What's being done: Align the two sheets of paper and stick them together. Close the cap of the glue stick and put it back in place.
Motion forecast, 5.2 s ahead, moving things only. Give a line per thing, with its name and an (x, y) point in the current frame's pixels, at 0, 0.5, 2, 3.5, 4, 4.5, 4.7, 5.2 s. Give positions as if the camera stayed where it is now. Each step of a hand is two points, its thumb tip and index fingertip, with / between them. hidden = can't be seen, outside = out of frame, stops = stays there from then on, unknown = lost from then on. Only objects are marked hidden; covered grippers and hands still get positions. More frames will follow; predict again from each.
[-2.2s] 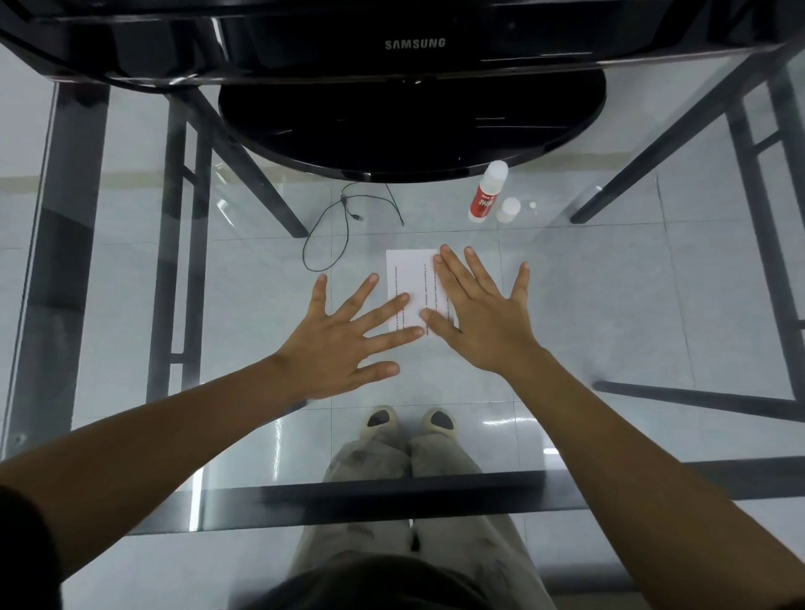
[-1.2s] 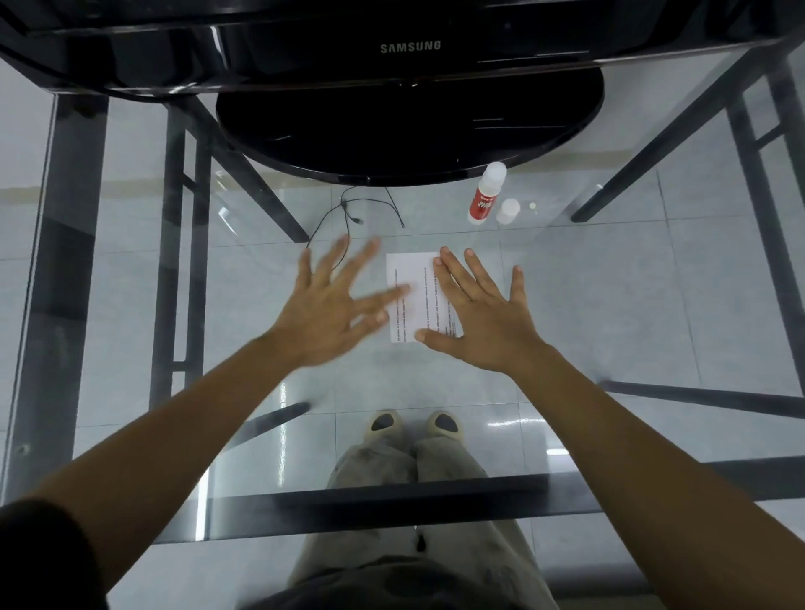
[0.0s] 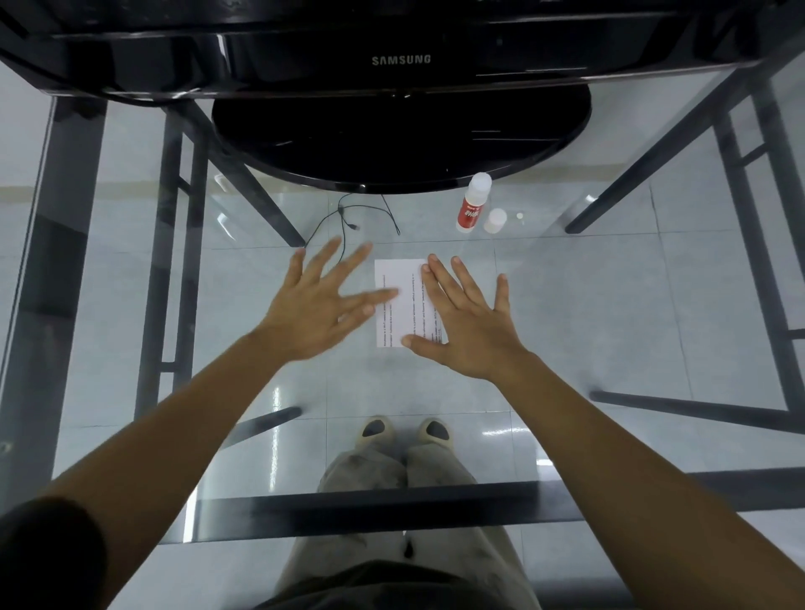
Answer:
red and white glue stick: (473, 205) (473, 205) (473, 205) (472, 206) (422, 144) outside outside outside
left hand: (370, 303)/(391, 280) (384, 311)/(371, 268) (390, 316)/(382, 275) (481, 221)/(465, 188) (423, 161)/(406, 116) outside outside outside
right hand: (404, 337)/(426, 261) (402, 336)/(426, 261) (438, 297)/(427, 256) (482, 314)/(504, 272) (506, 211)/(522, 182) outside outside outside

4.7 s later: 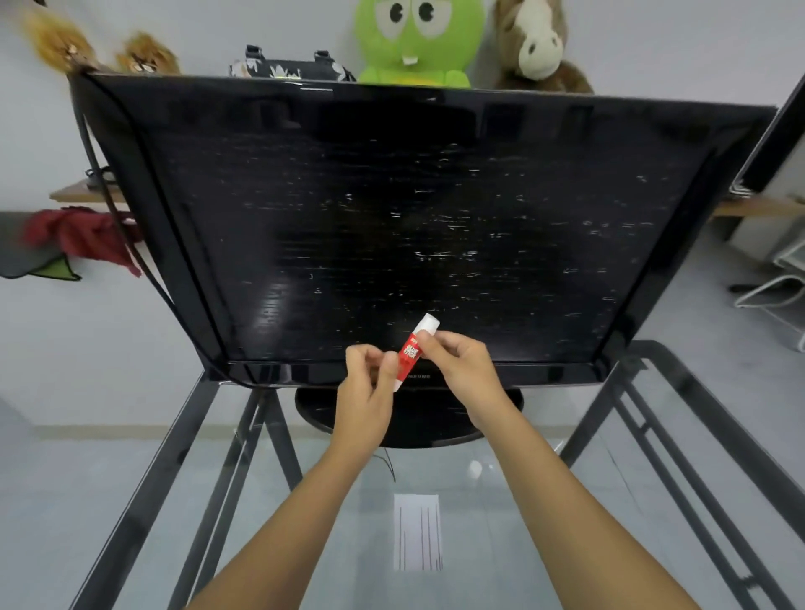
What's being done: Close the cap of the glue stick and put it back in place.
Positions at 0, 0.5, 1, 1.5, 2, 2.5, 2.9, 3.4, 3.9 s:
red and white glue stick: (411, 352) (426, 355) (426, 360) (426, 352) (424, 349) (423, 352) (423, 362) (433, 395) (430, 441)
left hand: (383, 351)/(389, 358) (421, 391)/(412, 390) (402, 372)/(417, 398) (393, 365)/(411, 386) (403, 366)/(409, 372) (400, 359)/(409, 374) (402, 369)/(409, 406) (436, 421)/(418, 393) (431, 457)/(419, 442)
right hand: (419, 335)/(408, 342) (442, 335)/(428, 350) (438, 343)/(423, 352) (442, 335)/(425, 337) (443, 332)/(422, 339) (441, 334)/(422, 343) (441, 339)/(423, 340) (448, 377)/(436, 382) (490, 469)/(483, 438)

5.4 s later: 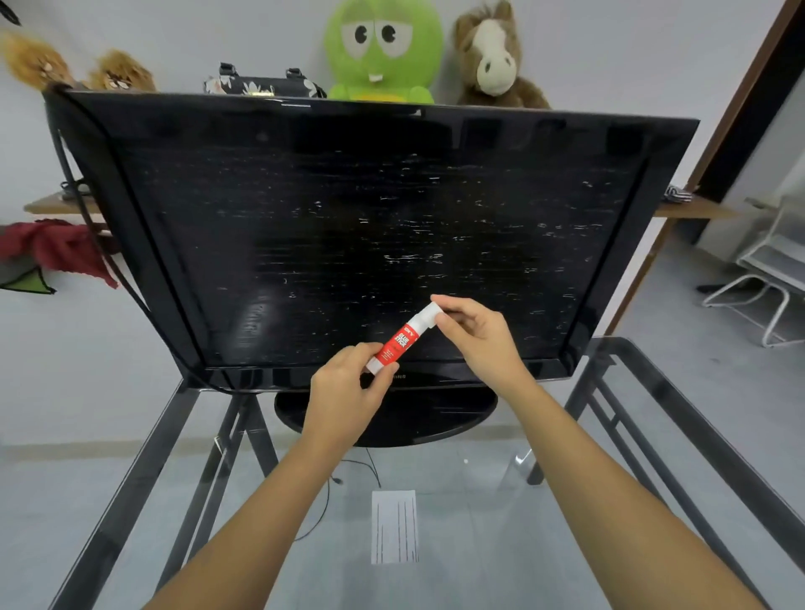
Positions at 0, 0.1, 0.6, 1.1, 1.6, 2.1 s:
red and white glue stick: (396, 345) (393, 344) (396, 354) (407, 391) (433, 462) (433, 468)
white glue stick cap: (430, 314) (432, 318) (423, 333) (431, 370) (436, 446) (434, 456)
left hand: (394, 366)/(382, 344) (391, 366)/(379, 343) (394, 377)/(379, 350) (405, 414)/(390, 377) (366, 488)/(359, 460) (356, 508)/(339, 478)
right hand: (439, 317)/(431, 297) (440, 318)/(431, 298) (429, 335)/(421, 315) (411, 379)/(407, 382) (428, 461)/(431, 460) (426, 475)/(427, 465)

